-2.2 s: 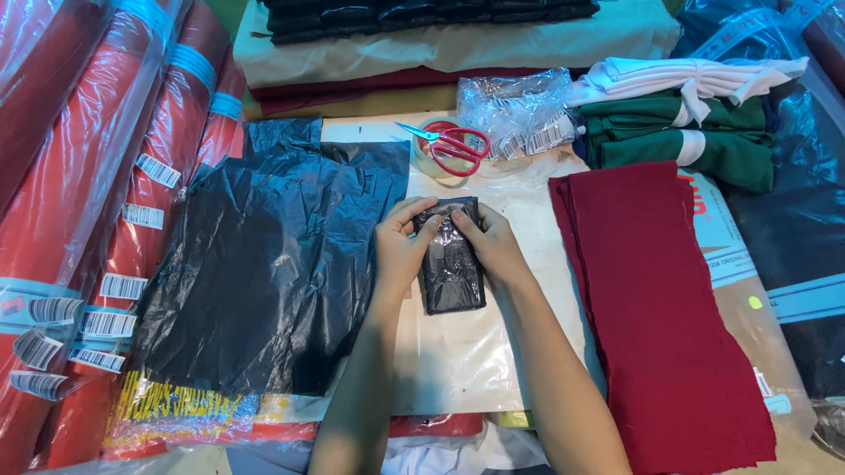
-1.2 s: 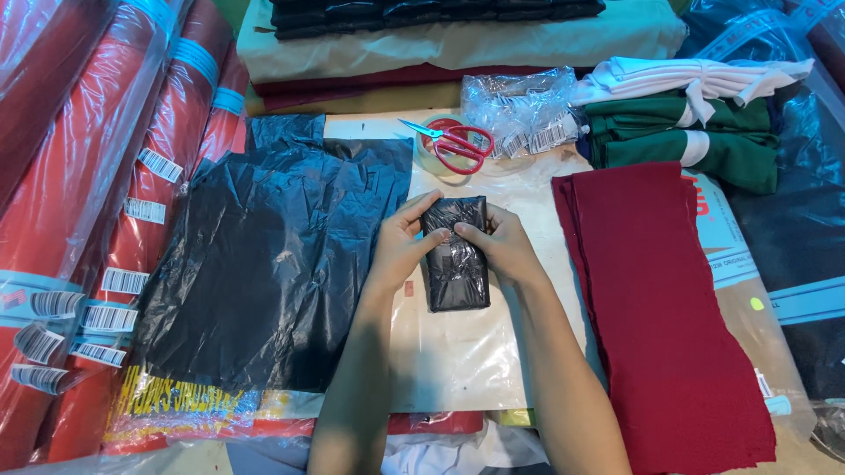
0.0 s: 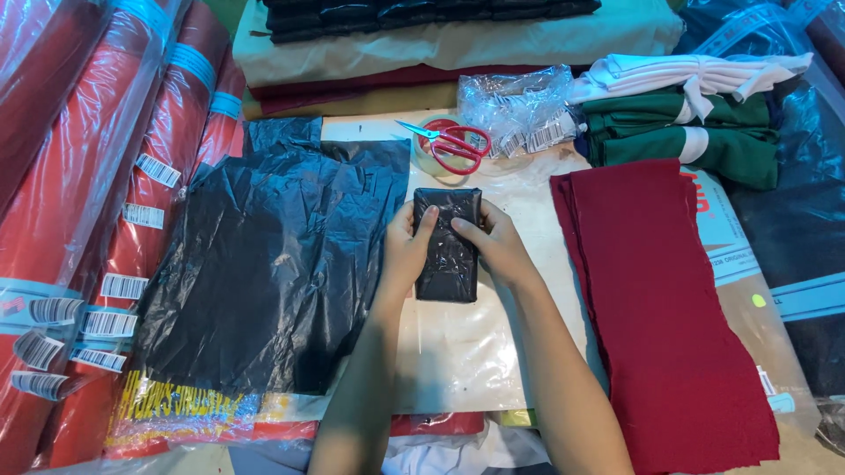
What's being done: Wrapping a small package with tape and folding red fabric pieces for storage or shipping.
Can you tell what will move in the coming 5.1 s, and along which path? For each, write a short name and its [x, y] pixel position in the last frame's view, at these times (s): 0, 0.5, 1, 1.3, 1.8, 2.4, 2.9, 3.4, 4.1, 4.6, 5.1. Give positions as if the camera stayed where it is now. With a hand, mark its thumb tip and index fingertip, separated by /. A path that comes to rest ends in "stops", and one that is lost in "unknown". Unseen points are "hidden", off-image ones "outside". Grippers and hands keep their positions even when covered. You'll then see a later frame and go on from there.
black plastic-wrapped package: [446, 245] [449, 253] [450, 256] [452, 254] [448, 255] [478, 231] [453, 219] [427, 233] [416, 229] [439, 228] [444, 230]
left hand: [434, 211]/[433, 196] [450, 205]/[443, 227] [443, 209]/[443, 224] [426, 207]/[439, 207] [428, 206]/[432, 227] [474, 259]/[469, 239] [400, 203]/[396, 195] [422, 206]/[400, 202] [372, 190]/[401, 172] [432, 213]/[425, 176] [439, 216]/[433, 179]
right hand: [450, 221]/[453, 216] [453, 208]/[453, 221] [451, 212]/[452, 224] [443, 215]/[445, 222] [447, 217]/[451, 231] [495, 194]/[496, 201] [490, 242]/[499, 246] [443, 263]/[438, 253] [414, 244]/[415, 193] [438, 228]/[452, 180] [441, 222]/[452, 172]

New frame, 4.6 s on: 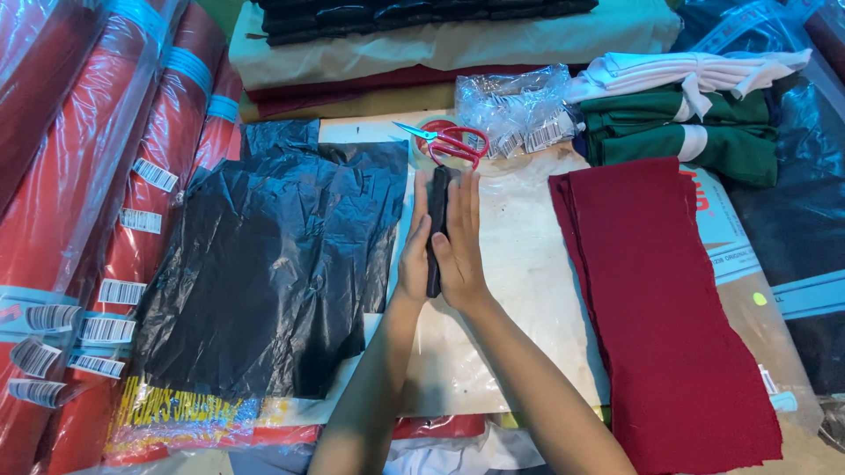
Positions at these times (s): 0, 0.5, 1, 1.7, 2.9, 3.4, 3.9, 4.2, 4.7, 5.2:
black plastic-wrapped package: [437, 230] [442, 231] [443, 233] [448, 228] [450, 234] stops
left hand: [430, 214]/[423, 177] [438, 217]/[431, 180] [441, 218]/[437, 185] [387, 194]/[438, 189] [442, 221]/[436, 198] [443, 223]/[437, 198] [432, 225]/[426, 193] [451, 234]/[443, 207] [279, 215]/[258, 199] [147, 256]/[152, 244]
right hand: [437, 229]/[450, 181] [439, 223]/[450, 173] [440, 219]/[447, 175] [486, 199]/[488, 191] [451, 221]/[455, 199] [450, 222]/[451, 198] [475, 222]/[472, 192] [456, 238]/[452, 211] [472, 225]/[469, 209] [475, 224]/[473, 213]

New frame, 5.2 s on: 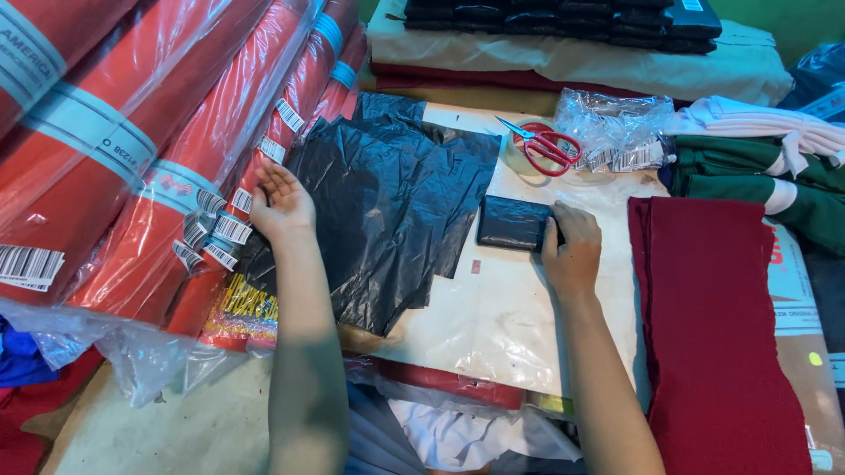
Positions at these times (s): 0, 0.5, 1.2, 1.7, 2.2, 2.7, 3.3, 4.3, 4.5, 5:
white barcode sticker: [244, 201] [241, 204] [445, 150] [533, 193] [550, 210] [548, 207] [552, 207] [608, 189] [551, 199] [542, 206]
left hand: [253, 186]/[259, 177] [247, 199]/[254, 200] [422, 153]/[429, 156] [527, 203]/[513, 197] [527, 219]/[529, 197] [527, 212]/[533, 205] [537, 216]/[531, 205] [446, 177]/[455, 173] [471, 181]/[482, 180] [495, 196]/[508, 199]
right hand: [549, 217]/[549, 207] [548, 217]/[549, 207] [552, 213]/[553, 203] [551, 209]/[560, 188] [549, 222]/[547, 204] [549, 215]/[555, 193] [550, 216]/[544, 212] [617, 202]/[617, 204] [559, 213]/[560, 209] [546, 210]/[544, 204]

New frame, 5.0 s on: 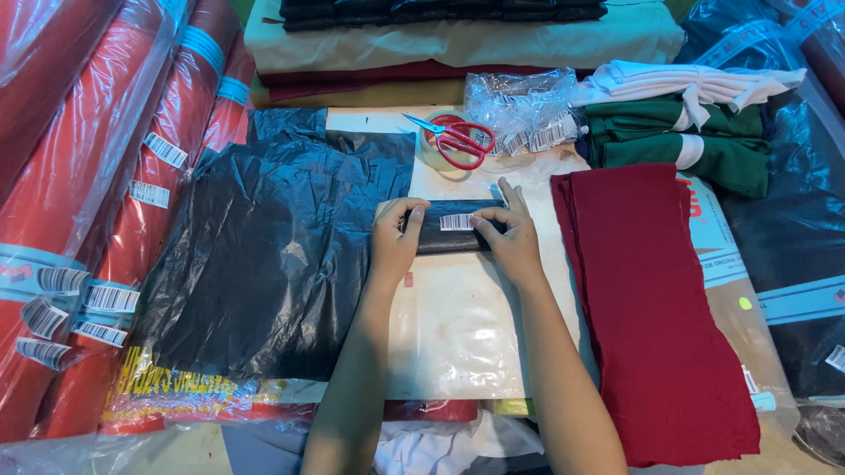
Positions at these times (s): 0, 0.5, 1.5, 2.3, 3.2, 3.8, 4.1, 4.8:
left hand: [417, 206]/[431, 207] [399, 200]/[419, 202] [428, 212]/[437, 207] [439, 228]/[440, 214] [440, 225]/[444, 212] [439, 224]/[423, 201] [436, 217]/[417, 184] [403, 199]/[406, 188]
right hand: [471, 215]/[468, 208] [471, 217]/[470, 213] [472, 217]/[471, 216] [470, 219]/[471, 217] [450, 224]/[450, 216] [493, 221]/[505, 206] [496, 216]/[511, 209] [505, 201]/[521, 187]

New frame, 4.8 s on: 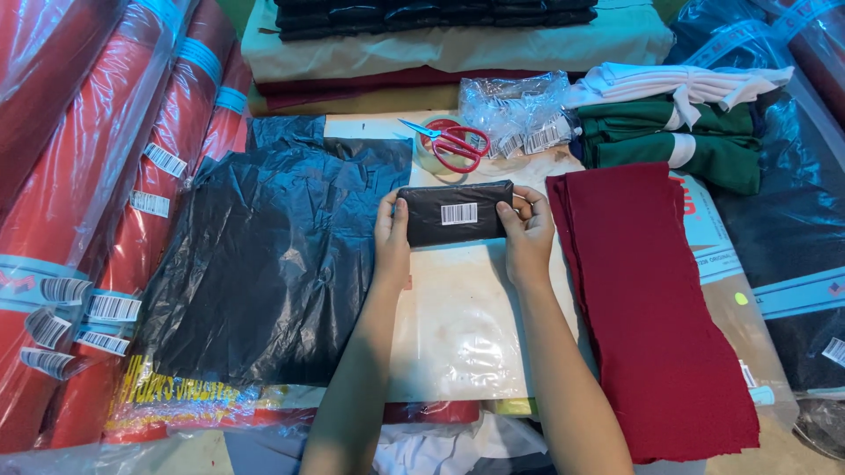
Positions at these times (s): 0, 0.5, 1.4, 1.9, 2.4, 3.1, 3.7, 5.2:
black plastic-wrapped package: [456, 214] [457, 224] [462, 226] [443, 250] [445, 253] [446, 255] [452, 250] [471, 225]
white barcode sticker: [458, 212] [458, 225] [467, 225] hidden hidden hidden hidden [476, 223]
left hand: [401, 201]/[404, 190] [449, 219]/[420, 189] [421, 208]/[425, 196] [402, 208]/[459, 198] [418, 216]/[449, 204] [432, 214]/[466, 196] [404, 266]/[406, 212] [393, 198]/[449, 203]
right hand: [502, 201]/[518, 187] [467, 216]/[504, 182] [482, 211]/[511, 184] [428, 254]/[434, 201] [410, 271]/[411, 212] [417, 271]/[414, 215] [406, 263]/[402, 211] [534, 187]/[514, 206]

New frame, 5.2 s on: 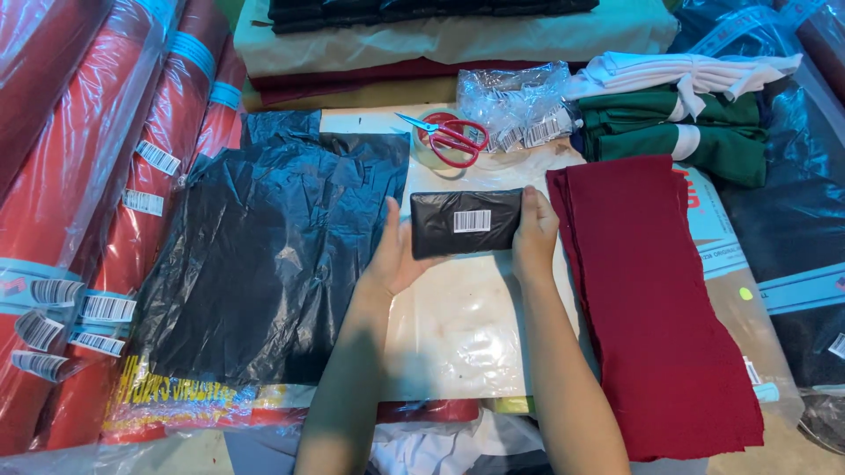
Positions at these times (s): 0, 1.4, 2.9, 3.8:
black plastic-wrapped package: [466, 223] [450, 209] [473, 224] [559, 119]
white barcode sticker: [471, 220] [453, 208] [474, 220] [555, 110]
left hand: [387, 196]/[444, 201] [445, 226]/[425, 206] [444, 228]/[451, 219] [515, 212]/[521, 207]
right hand: [529, 184]/[509, 203] [470, 213]/[491, 185] [511, 194]/[510, 191] [589, 145]/[587, 150]

